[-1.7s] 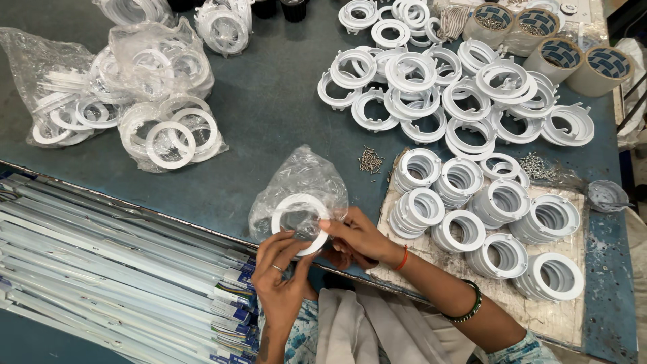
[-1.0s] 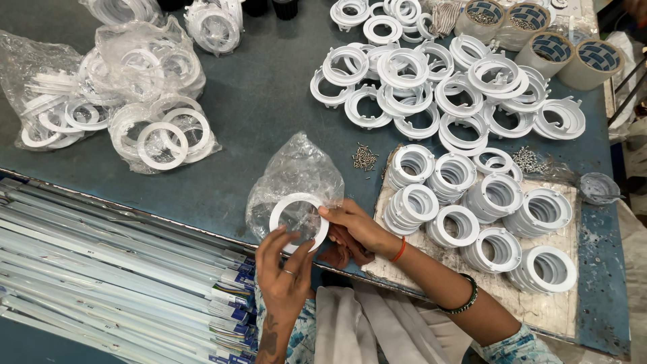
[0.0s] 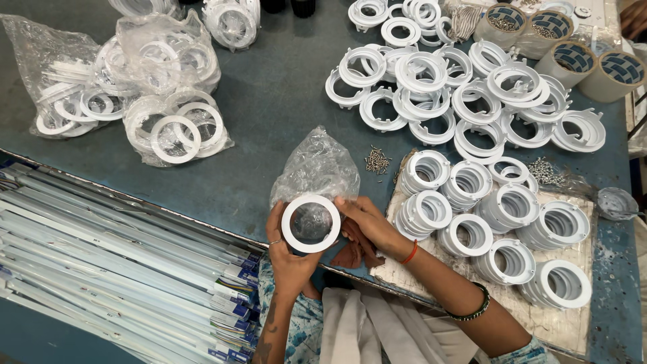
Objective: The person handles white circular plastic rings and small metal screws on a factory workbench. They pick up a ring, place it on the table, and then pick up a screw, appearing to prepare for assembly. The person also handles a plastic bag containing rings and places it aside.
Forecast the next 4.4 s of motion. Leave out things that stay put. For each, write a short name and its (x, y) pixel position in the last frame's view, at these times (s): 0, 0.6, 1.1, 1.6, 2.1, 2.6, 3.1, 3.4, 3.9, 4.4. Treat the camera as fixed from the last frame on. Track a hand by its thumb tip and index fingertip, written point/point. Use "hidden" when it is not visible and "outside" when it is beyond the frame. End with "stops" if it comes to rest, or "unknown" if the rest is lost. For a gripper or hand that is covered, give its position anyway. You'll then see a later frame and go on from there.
white plastic ring: (310, 223) (294, 223) (295, 223) (298, 224) (301, 227) (284, 225) (283, 224) (301, 203) (293, 201) (265, 206)
left hand: (332, 239)/(284, 202) (330, 235)/(276, 206) (328, 232)/(276, 208) (326, 232)/(279, 210) (331, 241)/(272, 205) (294, 244)/(265, 197) (296, 241)/(266, 194) (317, 217)/(276, 184) (316, 212)/(265, 191) (305, 207)/(242, 201)
right hand: (339, 198)/(339, 227) (338, 198)/(340, 225) (328, 216)/(343, 229) (327, 214)/(339, 228) (329, 208)/(339, 228) (328, 209)/(344, 231) (328, 209)/(344, 232) (330, 207)/(337, 226) (331, 204)/(332, 216) (330, 205)/(335, 220)

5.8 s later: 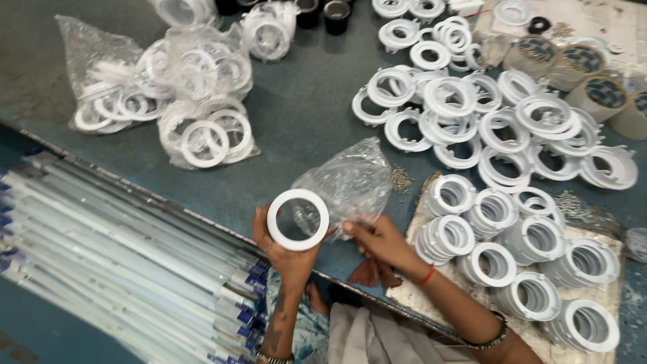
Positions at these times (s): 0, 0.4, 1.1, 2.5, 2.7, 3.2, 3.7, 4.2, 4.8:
white plastic ring: (298, 219) (364, 215) (332, 193) (333, 208) (333, 208) (334, 215) (327, 220) (337, 218) (335, 218)
empty clear plastic bag: (344, 188) (322, 189) (318, 203) stops
reddish-brown cloth: (374, 271) (367, 272) (372, 256) (359, 216) (358, 226) (371, 206) (369, 210) (375, 224) (375, 244)
left hand: (330, 227)/(260, 210) (371, 232)/(341, 187) (350, 209)/(312, 171) (344, 226)/(319, 180) (343, 226)/(320, 180) (343, 235)/(324, 187) (342, 246)/(315, 189) (348, 247)/(328, 188) (330, 223)/(322, 197)
right hand: (344, 225)/(347, 238) (336, 241)/(336, 235) (356, 218)/(357, 217) (364, 232)/(356, 209) (369, 246)/(357, 226) (376, 214)/(369, 207) (373, 222)/(361, 206) (383, 216)/(378, 223) (393, 227)/(377, 218)

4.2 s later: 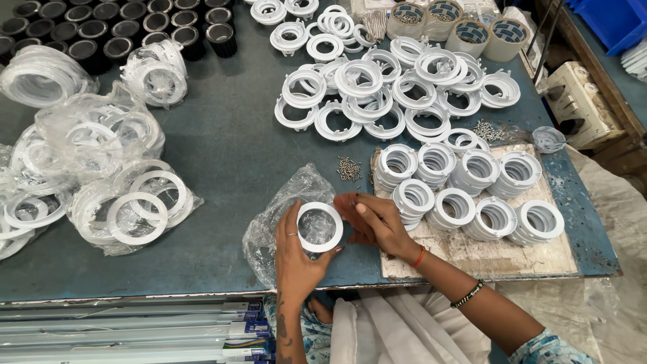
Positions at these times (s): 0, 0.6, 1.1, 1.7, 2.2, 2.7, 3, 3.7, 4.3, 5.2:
white plastic ring: (318, 226) (317, 227) (330, 229) (330, 229) (330, 229) (330, 229) (330, 229) (332, 234) stops
reddish-brown cloth: (355, 215) (364, 234) (378, 243) (341, 260) (339, 269) (347, 263) (348, 267) (384, 242) (360, 230) (359, 241)
left hand: (340, 248)/(299, 202) (315, 234)/(296, 213) (311, 239)/(303, 220) (332, 263)/(326, 242) (311, 246)/(314, 244) (312, 244)/(315, 244) (326, 244)/(325, 242) (356, 254)/(328, 214) (349, 255)/(330, 208) (349, 257)/(330, 209)
right hand: (359, 206)/(357, 214) (373, 211)/(355, 209) (376, 215)/(358, 205) (345, 242)/(338, 243) (340, 254)/(337, 252) (355, 241)/(341, 240) (355, 252)/(345, 255) (381, 245)/(376, 238) (368, 242)/(355, 230) (365, 251)/(356, 238)

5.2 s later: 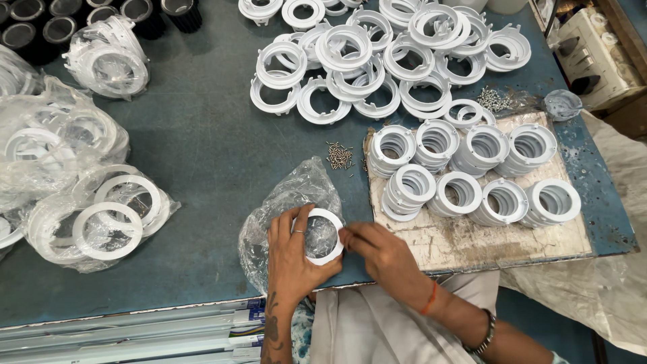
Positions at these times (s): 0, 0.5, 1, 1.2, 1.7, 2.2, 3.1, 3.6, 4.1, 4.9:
white plastic ring: (317, 237) (318, 237) (318, 238) (319, 237) (319, 237) (321, 240) (314, 236) (276, 249) (263, 251) (246, 261)
reddish-brown cloth: (347, 238) (345, 228) (344, 230) (349, 253) (352, 253) (353, 252) (372, 271) (372, 268) stops
left hand: (337, 254)/(312, 205) (338, 253)/(311, 205) (339, 253)/(312, 205) (337, 257)/(312, 207) (342, 254)/(311, 208) (342, 255)/(312, 210) (338, 249)/(298, 206) (310, 242)/(233, 244) (293, 246)/(220, 247) (262, 275)/(222, 241)
right hand: (354, 248)/(343, 235) (354, 241)/(343, 227) (352, 239)/(341, 226) (357, 263)/(345, 248) (360, 260)/(349, 247) (362, 259)/(349, 246) (393, 271)/(382, 276) (382, 267)/(377, 277) (379, 264)/(379, 276) (378, 260)/(373, 267)

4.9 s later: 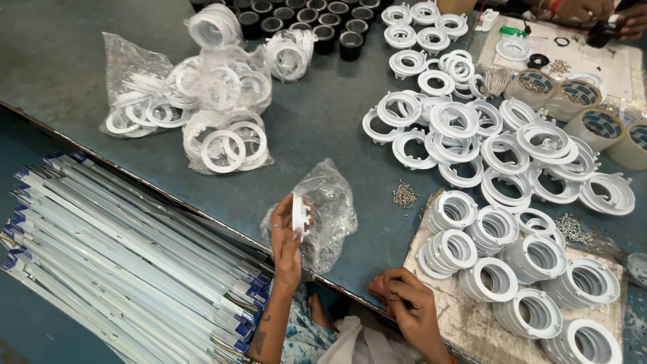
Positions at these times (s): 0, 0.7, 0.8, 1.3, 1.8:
white plastic ring: (299, 216) (278, 190) (268, 186) (262, 182) (262, 182)
empty clear plastic bag: (313, 215) (336, 244) (336, 244) (338, 238) (353, 235)
reddish-brown cloth: (382, 289) (366, 278) (367, 278) (367, 277) (387, 272)
left hand: (304, 231)/(292, 194) (299, 206)/(265, 165) (288, 198)/(256, 158) (268, 196)/(237, 172) (346, 252)/(339, 244)
right hand: (389, 289)/(382, 292) (374, 287)/(362, 278) (372, 287)/(363, 279) (374, 285)/(363, 278) (378, 276)/(379, 264)

